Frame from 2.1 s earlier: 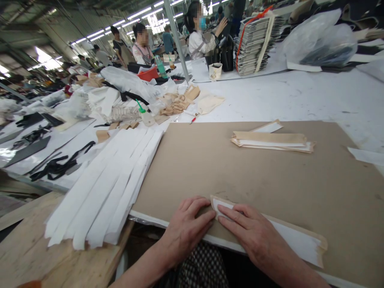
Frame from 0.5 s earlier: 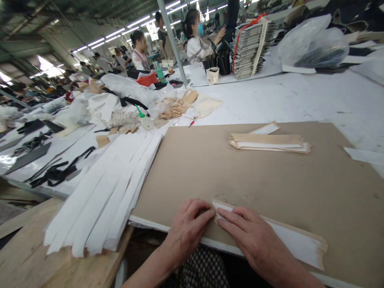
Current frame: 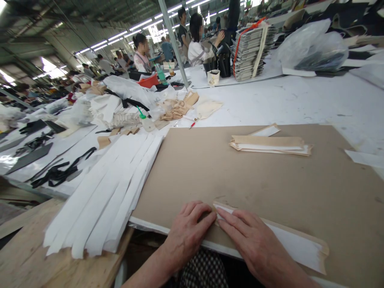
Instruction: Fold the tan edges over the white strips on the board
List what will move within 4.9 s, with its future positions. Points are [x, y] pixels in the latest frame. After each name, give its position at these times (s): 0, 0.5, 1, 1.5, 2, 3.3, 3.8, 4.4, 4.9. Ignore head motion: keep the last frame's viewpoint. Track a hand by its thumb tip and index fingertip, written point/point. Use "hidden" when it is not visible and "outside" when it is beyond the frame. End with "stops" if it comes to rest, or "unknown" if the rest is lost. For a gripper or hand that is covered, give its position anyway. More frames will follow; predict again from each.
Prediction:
tan fabric strip with white backing: [266, 234] [265, 234] [266, 234] [266, 235] [267, 235] [268, 237] [262, 246] stops
left hand: [210, 226]/[218, 216] [209, 211]/[212, 208] [212, 208]/[215, 207] [212, 210]/[216, 207] [210, 211]/[214, 206] [212, 219]/[220, 213] [215, 223]/[218, 195] [213, 213]/[214, 214] [213, 209]/[215, 211]
right hand: [238, 234]/[216, 220] [235, 235]/[215, 221] [235, 235]/[216, 220] [235, 236]/[216, 220] [235, 235]/[216, 221] [238, 234]/[225, 220] [237, 222]/[232, 218] [231, 219]/[227, 216] [234, 217]/[228, 216]

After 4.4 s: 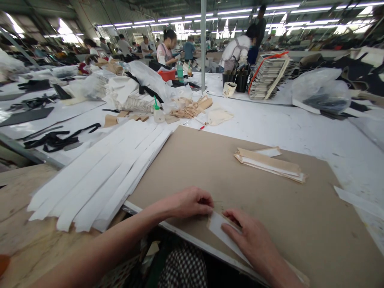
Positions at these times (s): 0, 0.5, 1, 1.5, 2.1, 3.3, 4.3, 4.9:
left hand: [212, 214]/[212, 215] [211, 210]/[212, 213] [208, 224]/[211, 220] [220, 217]/[219, 217] [225, 230]/[235, 221] [227, 230]/[231, 226] [226, 233]/[232, 224] [221, 237]/[236, 226]
right hand: [225, 224]/[222, 220] [229, 222]/[223, 220] [230, 230]/[219, 218] [228, 231]/[219, 219] [257, 244]/[247, 236] [264, 246]/[252, 239] [248, 237]/[241, 233] [268, 254]/[252, 241]

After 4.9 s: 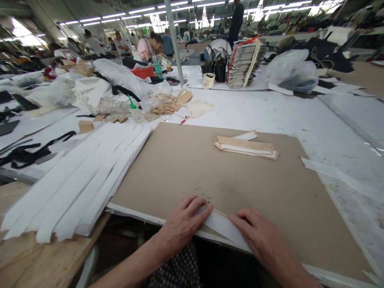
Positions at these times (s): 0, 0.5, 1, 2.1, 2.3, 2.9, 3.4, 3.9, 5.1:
left hand: [201, 220]/[214, 208] [202, 224]/[221, 214] [197, 213]/[209, 205] [238, 228]/[244, 224] [233, 224]/[239, 215] [232, 226]/[235, 218] [239, 227]/[240, 224] [238, 233]/[240, 226] [263, 239]/[270, 235]
right hand: [242, 226]/[229, 218] [245, 231]/[230, 218] [244, 230]/[232, 220] [264, 237]/[252, 232] [263, 236]/[254, 232] [247, 224]/[246, 228] [262, 235]/[252, 232] [265, 241]/[252, 231] [290, 251]/[284, 238]

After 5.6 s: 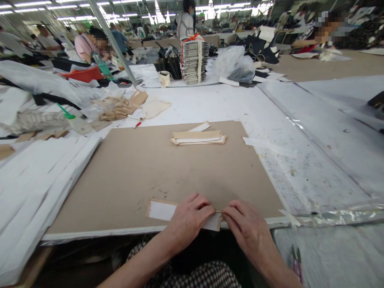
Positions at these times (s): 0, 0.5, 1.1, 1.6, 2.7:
left hand: [211, 214]/[215, 216] [210, 225]/[214, 215] [206, 223]/[211, 214] [177, 218]/[180, 214] [199, 213]/[204, 208]
right hand: [227, 215]/[223, 216] [236, 227]/[221, 218] [237, 235]/[222, 218] [240, 233]/[226, 216] [223, 233]/[210, 218]

